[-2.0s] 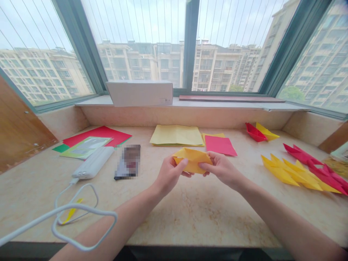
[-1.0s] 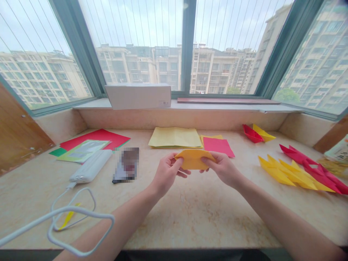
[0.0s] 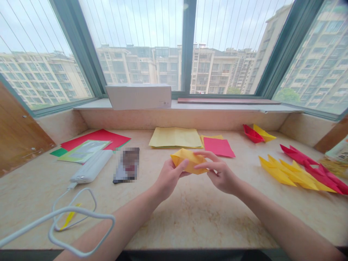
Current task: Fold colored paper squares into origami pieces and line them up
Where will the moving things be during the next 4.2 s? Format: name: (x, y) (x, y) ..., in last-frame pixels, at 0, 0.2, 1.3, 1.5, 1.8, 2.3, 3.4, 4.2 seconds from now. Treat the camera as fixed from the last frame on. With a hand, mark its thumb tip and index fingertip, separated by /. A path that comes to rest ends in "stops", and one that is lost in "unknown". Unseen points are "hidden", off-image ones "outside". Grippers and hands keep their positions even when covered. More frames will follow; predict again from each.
yellow origami boat: (190, 161) (190, 163) (190, 161) (193, 163) (196, 161) (201, 159) (195, 161) (194, 171)
left hand: (189, 160)/(193, 156) (191, 161)/(192, 159) (189, 160)/(195, 158) (186, 159)/(194, 157) (190, 163)/(193, 161) (194, 169)/(195, 171) (183, 167)/(182, 171) (189, 174)/(194, 168)
right hand: (207, 170)/(193, 169) (203, 169)/(195, 159) (200, 174)/(188, 166) (199, 165)/(198, 160) (205, 160)/(206, 152) (209, 156)/(202, 150) (204, 159)/(200, 154) (200, 172)/(193, 170)

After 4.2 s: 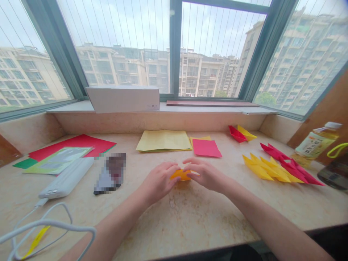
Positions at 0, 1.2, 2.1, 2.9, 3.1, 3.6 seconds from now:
yellow origami boat: (182, 175) (181, 178) (178, 180) (176, 177) (180, 160) (264, 140)
left hand: (177, 178)/(182, 171) (176, 176)/(182, 174) (174, 177)/(179, 181) (170, 172)/(172, 177) (166, 165)/(170, 158) (165, 163)/(166, 164)
right hand: (188, 175)/(181, 173) (187, 178)/(181, 173) (182, 179)/(182, 182) (183, 177)/(182, 179) (194, 160)/(193, 161) (272, 146)/(275, 149)

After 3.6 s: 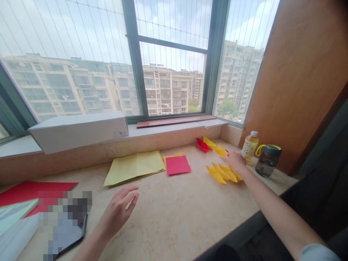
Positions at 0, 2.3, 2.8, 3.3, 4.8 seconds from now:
yellow origami boat: (220, 152) (218, 161) stops
pale yellow paper sheet: (136, 166) (136, 166) (136, 166) (133, 170) (163, 203)

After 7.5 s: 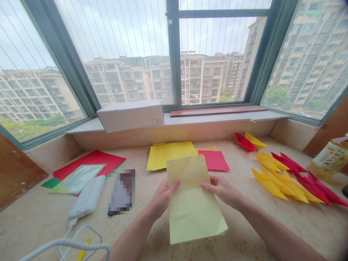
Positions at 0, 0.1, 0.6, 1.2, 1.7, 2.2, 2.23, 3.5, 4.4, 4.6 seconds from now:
pale yellow paper sheet: (193, 198) (194, 204) (193, 189) (187, 219) (197, 165) (185, 170) (185, 169) (192, 199) (185, 212) (188, 218)
left hand: (182, 181)/(190, 181) (186, 185)/(193, 186) (175, 175)/(183, 174) (183, 190)/(189, 190) (171, 175)/(180, 169) (181, 183)/(186, 175) (181, 183)/(186, 175) (186, 187)/(189, 177) (187, 185)/(186, 186) (190, 193)/(190, 192)
right hand: (201, 185)/(194, 184) (201, 185)/(194, 182) (205, 179)/(198, 174) (203, 192)/(196, 185) (215, 183)/(205, 179) (200, 196)/(191, 194) (201, 195)/(192, 192) (203, 186)/(198, 180) (200, 197)/(189, 188) (199, 197)/(189, 188)

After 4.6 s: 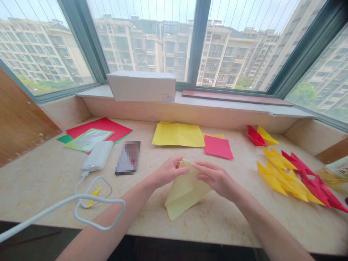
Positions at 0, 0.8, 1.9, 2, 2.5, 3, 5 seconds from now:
pale yellow paper sheet: (186, 190) (199, 158) (192, 160) (191, 159) (188, 156) (187, 156) (181, 163)
left hand: (193, 170)/(191, 169) (197, 174)/(195, 168) (196, 168)/(195, 168) (194, 166)/(193, 165) (187, 162)/(187, 151) (184, 157)/(189, 149) (182, 161)/(188, 157)
right hand: (199, 176)/(192, 165) (206, 161)/(208, 145) (202, 165)/(200, 166) (201, 166)/(198, 165) (195, 176)/(185, 162) (197, 172)/(190, 163) (191, 180)/(186, 170)

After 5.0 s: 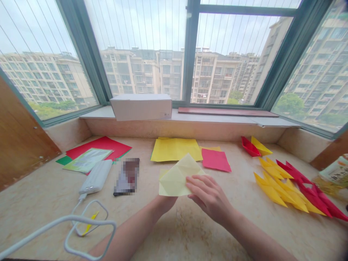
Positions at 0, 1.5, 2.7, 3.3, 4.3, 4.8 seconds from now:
pale yellow paper sheet: (181, 178) (195, 168) (194, 176) (191, 183) (190, 179) (194, 170)
left hand: (181, 177)/(187, 172) (178, 169)/(183, 164) (182, 170)/(185, 171) (188, 182)/(186, 184) (187, 180)/(186, 179) (179, 166)/(181, 160)
right hand: (191, 196)/(186, 186) (216, 165)/(214, 157) (221, 189)/(206, 166) (205, 182)/(198, 184) (206, 177)/(208, 180) (210, 171)/(213, 168)

